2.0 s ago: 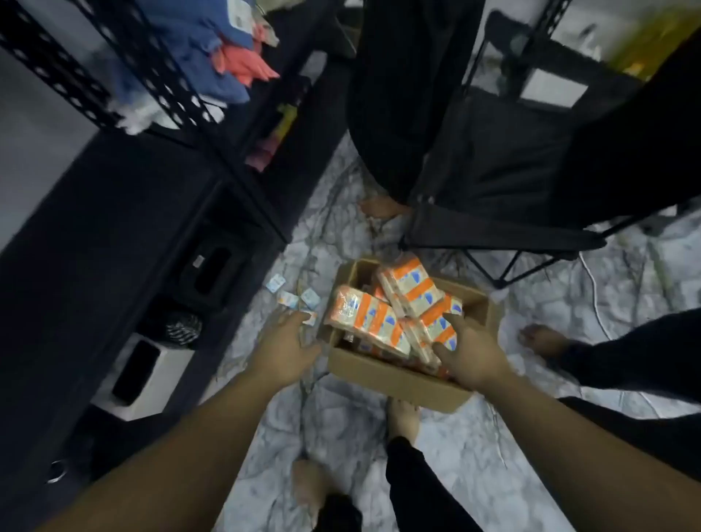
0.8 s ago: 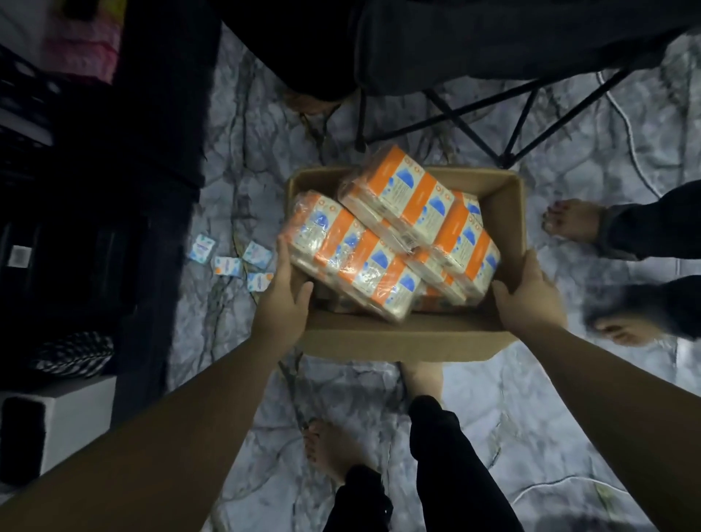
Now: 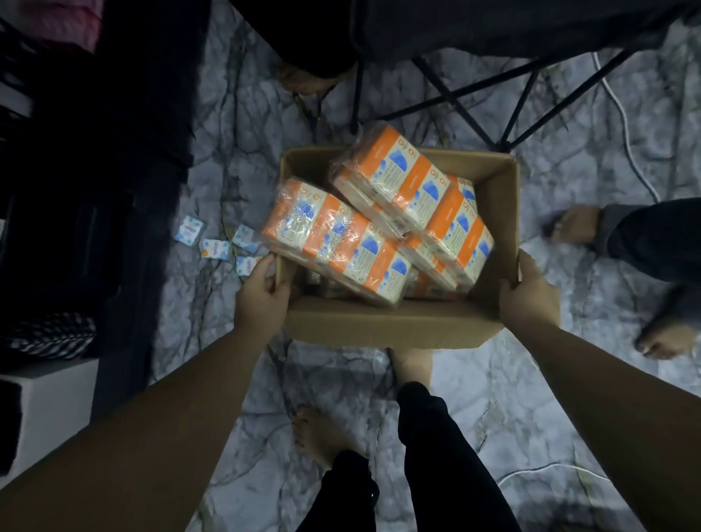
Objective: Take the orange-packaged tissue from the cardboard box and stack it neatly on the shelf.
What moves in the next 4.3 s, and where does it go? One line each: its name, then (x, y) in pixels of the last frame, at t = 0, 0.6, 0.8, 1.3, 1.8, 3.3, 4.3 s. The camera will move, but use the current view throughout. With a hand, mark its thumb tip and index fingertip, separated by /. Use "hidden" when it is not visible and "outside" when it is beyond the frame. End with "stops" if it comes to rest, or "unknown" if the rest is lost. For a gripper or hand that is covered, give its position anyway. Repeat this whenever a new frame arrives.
open cardboard box: (396, 250) (331, 301) (268, 332) (110, 448) (126, 491) (172, 500) (172, 500)
orange and white tissue pack: (338, 241) (338, 241) (338, 241) (338, 241) (338, 241) (165, 513) hidden
orange and white tissue pack: (414, 206) (414, 206) (414, 206) (414, 206) (414, 206) (159, 418) hidden
left hand: (283, 285)/(278, 258) (201, 362)/(198, 320) (138, 430)/(145, 395) outside outside outside unknown
right hand: (506, 282)/(521, 249) (469, 290)/(460, 255) (414, 278)/(397, 244) (209, 304)/(186, 280) (177, 360)/(159, 343) (116, 526)/(57, 468) unknown

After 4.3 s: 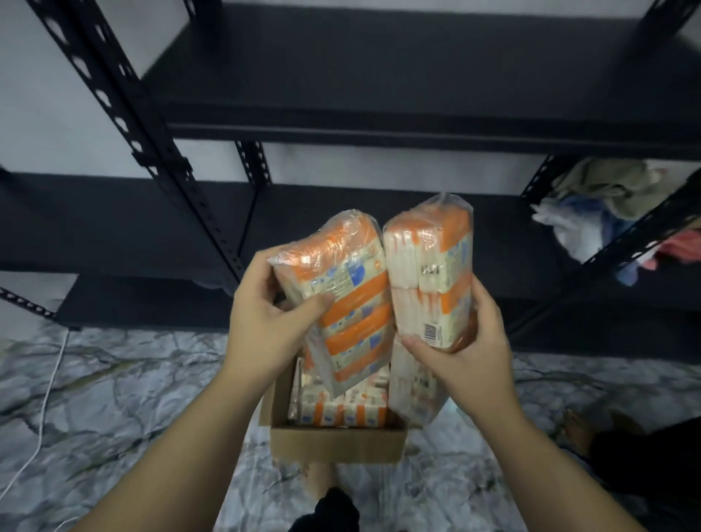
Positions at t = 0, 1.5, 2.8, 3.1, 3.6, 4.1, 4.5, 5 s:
orange and white tissue pack: (340, 302) (372, 113) (355, 42) stops
orange and white tissue pack: (429, 302) (477, 78) (566, 70) (564, 76) (542, 74) (566, 78) (630, 70) (653, 73)
left hand: (326, 297)/(306, 263) (411, 11)/outside (490, 68)/outside (499, 75)/(547, 22) (478, 55)/(500, 26) (491, 39)/(510, 18) (559, 26)/(578, 6) (594, 21)/outside
right hand: (405, 339)/(462, 270) (457, 4)/(511, 1) (533, 45)/(542, 20) (573, 103)/(606, 32) (592, 101)/(622, 59) (624, 110)/(661, 85) (687, 90)/outside (677, 88)/outside

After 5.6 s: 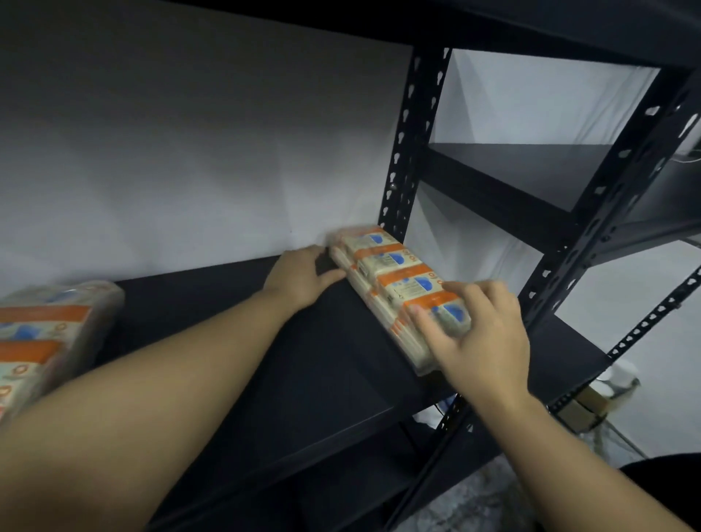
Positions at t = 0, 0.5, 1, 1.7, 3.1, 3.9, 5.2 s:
left hand: (345, 274)/(324, 247) (370, 291)/(351, 264) (378, 302)/(355, 275) (403, 338)/(371, 296) outside outside outside
right hand: (415, 308)/(443, 290) (381, 263)/(396, 252) (402, 268)/(414, 252) (411, 289)/(424, 268) outside outside outside

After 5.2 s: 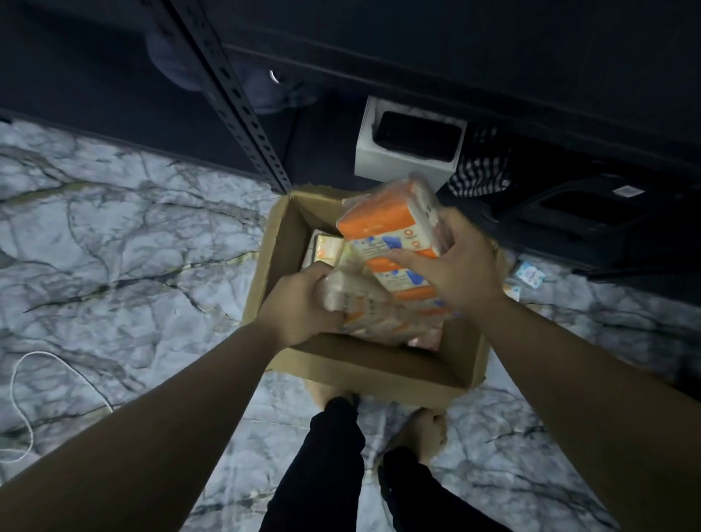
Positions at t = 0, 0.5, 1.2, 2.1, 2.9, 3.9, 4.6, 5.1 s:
orange and white tissue pack: (400, 250) (627, 236) hidden hidden hidden hidden hidden hidden
orange and white tissue pack: (372, 307) (399, 274) hidden hidden hidden hidden hidden hidden
left hand: (343, 319)/(335, 286) (417, 323)/(391, 184) unknown
right hand: (388, 255)/(415, 226) (616, 270)/(665, 199) unknown

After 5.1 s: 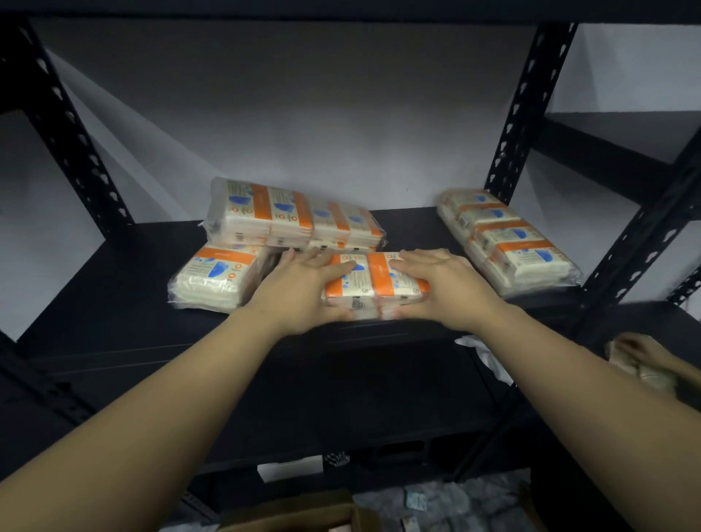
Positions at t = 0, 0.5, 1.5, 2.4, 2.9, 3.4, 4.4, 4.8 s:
orange and white tissue pack: (370, 282) (365, 284) (477, 223) (520, 206) (516, 209) (520, 206) (504, 205) (504, 205)
orange and white tissue pack: (294, 219) (294, 219) (294, 219) (294, 219) (294, 219) (294, 219) (323, 236) (387, 275)
left hand: (356, 311)/(356, 254) (321, 308)/(313, 267) (395, 216)/(398, 187) (464, 180)/(467, 169) (457, 183)/(458, 174) (443, 183)/(440, 170) (314, 248)/(338, 201) (377, 297)/(405, 244)
right hand: (391, 312)/(391, 256) (401, 310)/(408, 264) (541, 253)/(568, 221) (531, 244)/(556, 226) (524, 257)/(555, 230) (527, 258)/(567, 225) (379, 259)/(410, 223) (424, 303)/(434, 253)

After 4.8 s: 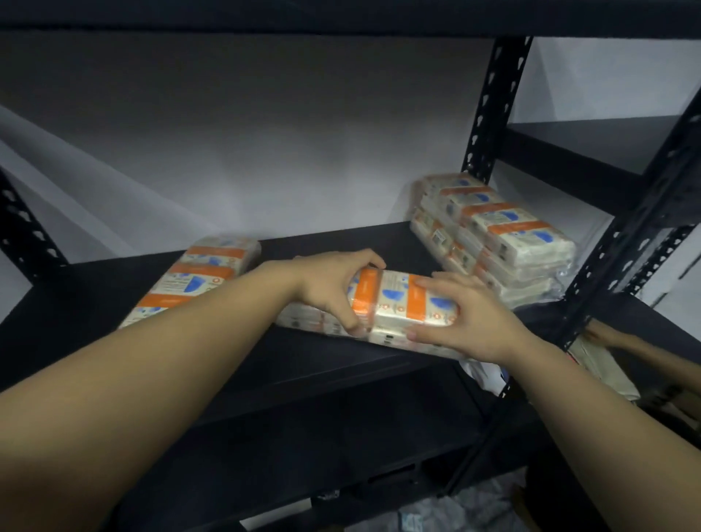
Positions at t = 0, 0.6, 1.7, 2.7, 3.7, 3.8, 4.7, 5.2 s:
orange and white tissue pack: (192, 283) (192, 283) (192, 283) (192, 283) (192, 283) (192, 283) (192, 283) (176, 305)
orange and white tissue pack: (367, 304) (359, 305) (374, 306) (502, 182) (511, 185) stops
left hand: (358, 333)/(383, 269) (337, 334)/(360, 274) (313, 305)/(315, 268) (435, 170)/(439, 143) (451, 167)/(449, 141) (448, 170)/(445, 145) (389, 214)/(379, 194) (252, 298)/(211, 255)
right hand: (410, 336)/(415, 277) (382, 339)/(376, 279) (427, 352)/(437, 302) (527, 210)/(567, 180) (523, 213)/(568, 184) (519, 215)/(565, 186) (451, 260)/(485, 228) (366, 317)/(384, 290)

